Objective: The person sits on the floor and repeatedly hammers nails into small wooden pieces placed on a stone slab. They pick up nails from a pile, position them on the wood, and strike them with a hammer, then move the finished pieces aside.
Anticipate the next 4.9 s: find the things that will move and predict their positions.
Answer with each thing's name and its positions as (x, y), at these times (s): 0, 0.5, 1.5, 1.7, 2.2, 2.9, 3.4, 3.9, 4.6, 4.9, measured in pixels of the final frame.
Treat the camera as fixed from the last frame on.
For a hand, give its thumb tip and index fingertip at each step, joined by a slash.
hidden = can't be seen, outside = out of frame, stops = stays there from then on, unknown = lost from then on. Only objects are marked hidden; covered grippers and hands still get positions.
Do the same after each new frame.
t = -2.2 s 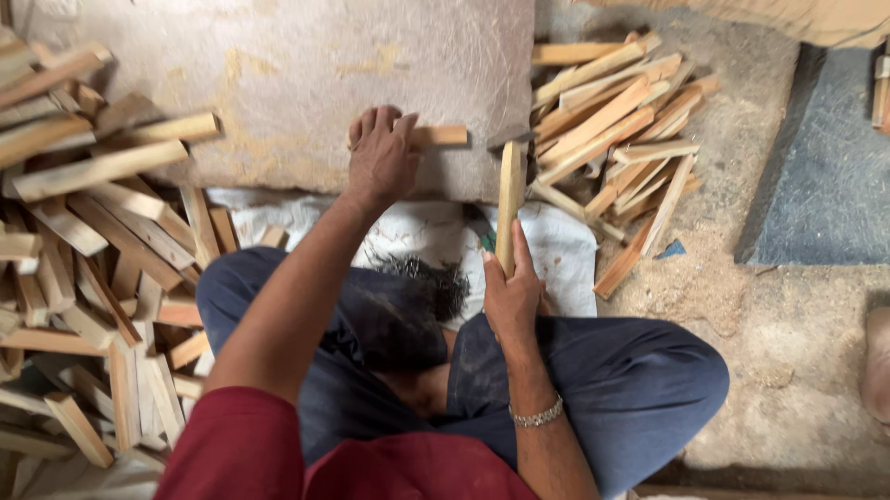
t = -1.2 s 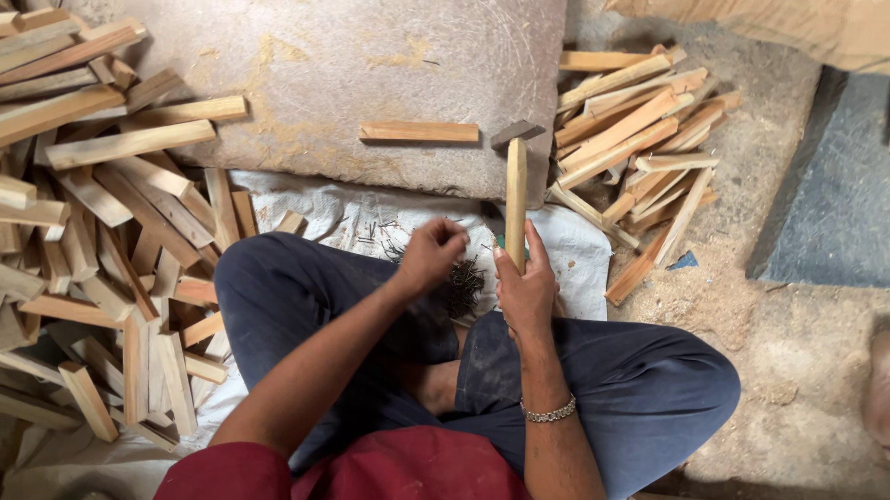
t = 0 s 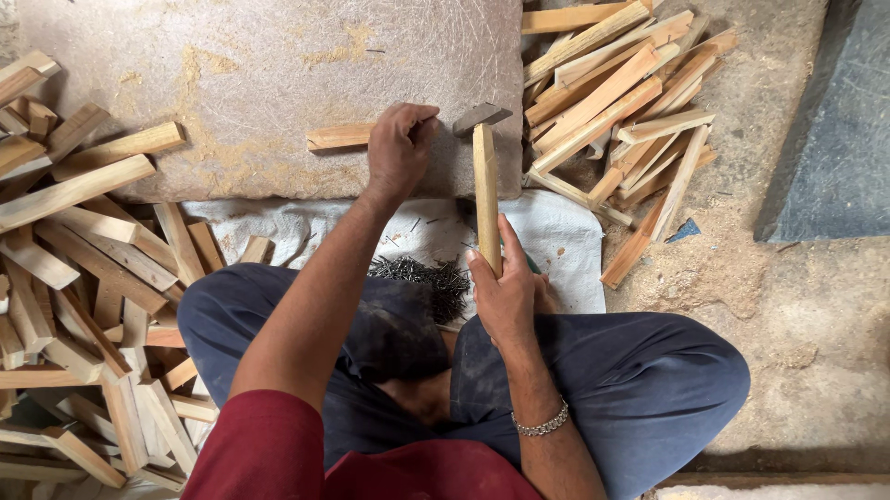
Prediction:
hammer with wooden handle: (485, 186) (465, 161) (463, 170) (466, 140) (491, 216) (484, 226) (491, 211) (491, 210) (489, 216) (491, 206)
orange-brown wooden piece: (367, 135) (368, 133) (374, 132) (377, 132) (377, 131) (524, 119) (651, 108) stops
pale wooden piece with orange streak: (179, 242) (179, 242) (179, 242) (179, 242) (179, 242) (179, 242) (179, 242) (172, 247) (372, 144) (404, 136)
left hand: (433, 116)/(434, 114) (441, 125)/(410, 72) (414, 122)/(392, 66) (419, 120)/(396, 69) (419, 115)/(407, 75) (594, 110)/(595, 8) (179, 229)/(171, 223) (190, 242)/(154, 226) (375, 134)/(383, 133) (400, 118)/(402, 109)
right hand: (470, 257)/(501, 221) (466, 244)/(486, 200) (469, 251)/(484, 205) (465, 237)/(486, 190) (476, 279)/(500, 239) (476, 266)/(490, 232) (482, 260)/(500, 224) (481, 261)/(499, 225) (475, 270)/(495, 232) (472, 272)/(500, 233)

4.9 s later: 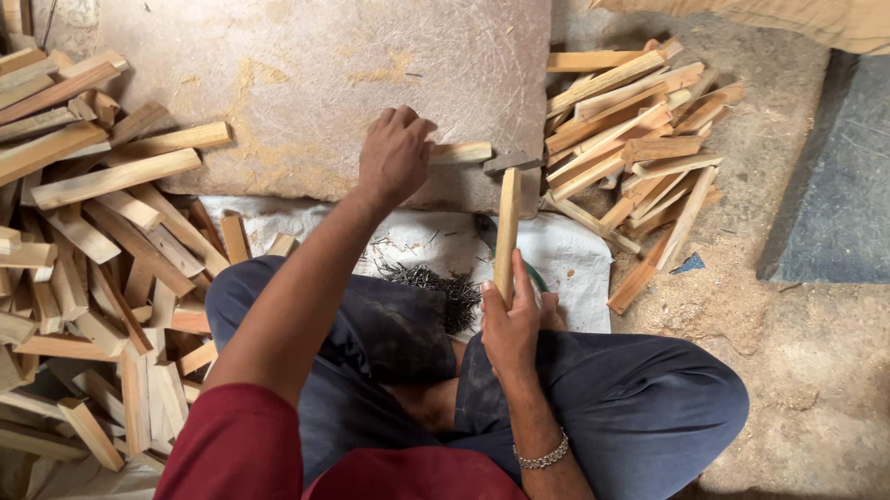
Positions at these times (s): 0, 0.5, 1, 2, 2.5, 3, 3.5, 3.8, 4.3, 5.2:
hammer with wooden handle: (508, 225) (506, 203) (510, 212) (510, 216) (511, 224) (502, 219) (504, 222) (505, 221) (506, 200) (564, 207)
pale wooden piece with orange streak: (432, 154) (413, 153) (413, 153) (424, 175) (425, 165) (406, 165) (401, 170) (401, 169) (407, 168) (411, 167)
left hand: (428, 139)/(431, 131) (465, 302)/(464, 291) (455, 263)/(455, 258) (410, 176)/(411, 174) (427, 195)/(431, 191) (447, 159)/(453, 160) (455, 157)/(459, 149) (464, 157)/(465, 151) (472, 167)/(460, 121) (448, 167)/(438, 109)
right hand: (485, 285)/(513, 251) (491, 258)/(521, 223) (488, 266)/(519, 235) (487, 267)/(517, 236) (487, 283)/(521, 249) (479, 279)/(508, 245) (482, 282)/(511, 251) (482, 286)/(512, 253) (491, 278)/(517, 242) (508, 281)/(540, 254)

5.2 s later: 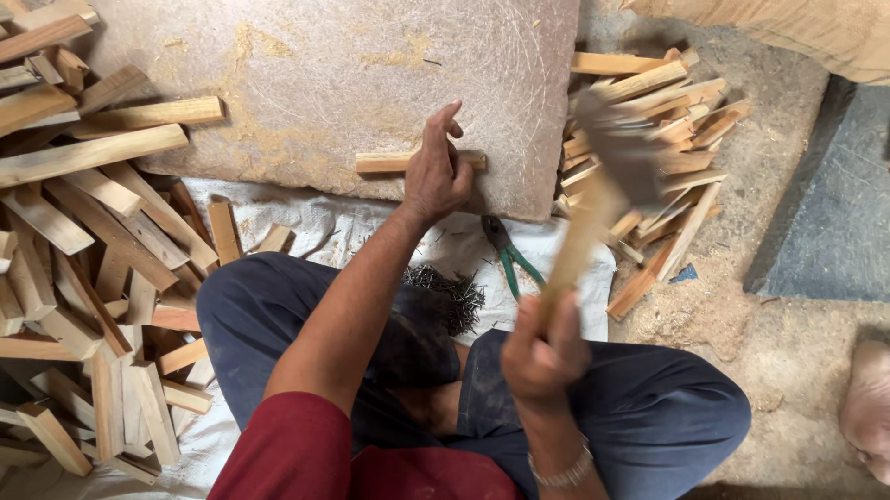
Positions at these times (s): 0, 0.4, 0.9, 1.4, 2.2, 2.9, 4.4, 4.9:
hammer with wooden handle: (590, 222) (530, 227) (525, 229) (524, 230) (518, 220) (520, 221) (523, 221) (534, 207)
pale wooden piece with orange streak: (420, 161) (420, 160) (473, 117) (431, 158) stops
left hand: (455, 162)/(453, 102) (465, 168)/(475, 130) (461, 83)/(459, 71) (437, 224)/(417, 201) (465, 284)/(456, 281) (441, 243)/(444, 236) (480, 154)/(484, 155) (482, 163)/(474, 104)
right hand: (525, 292)/(562, 268) (508, 298)/(539, 264) (500, 281)/(530, 247) (497, 282)/(531, 250) (495, 280)/(527, 246) (493, 283)/(523, 249) (493, 288)/(524, 253) (508, 289)/(539, 255)

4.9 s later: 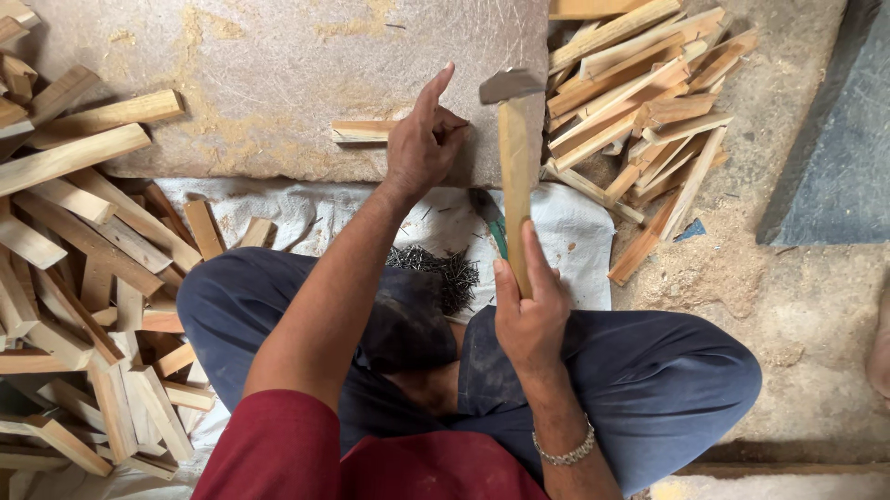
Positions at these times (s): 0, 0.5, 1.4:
hammer with wooden handle: (515, 172) (496, 172) (512, 209)
left hand: (464, 131)/(446, 66) (466, 131)/(443, 62) (447, 121)/(443, 68)

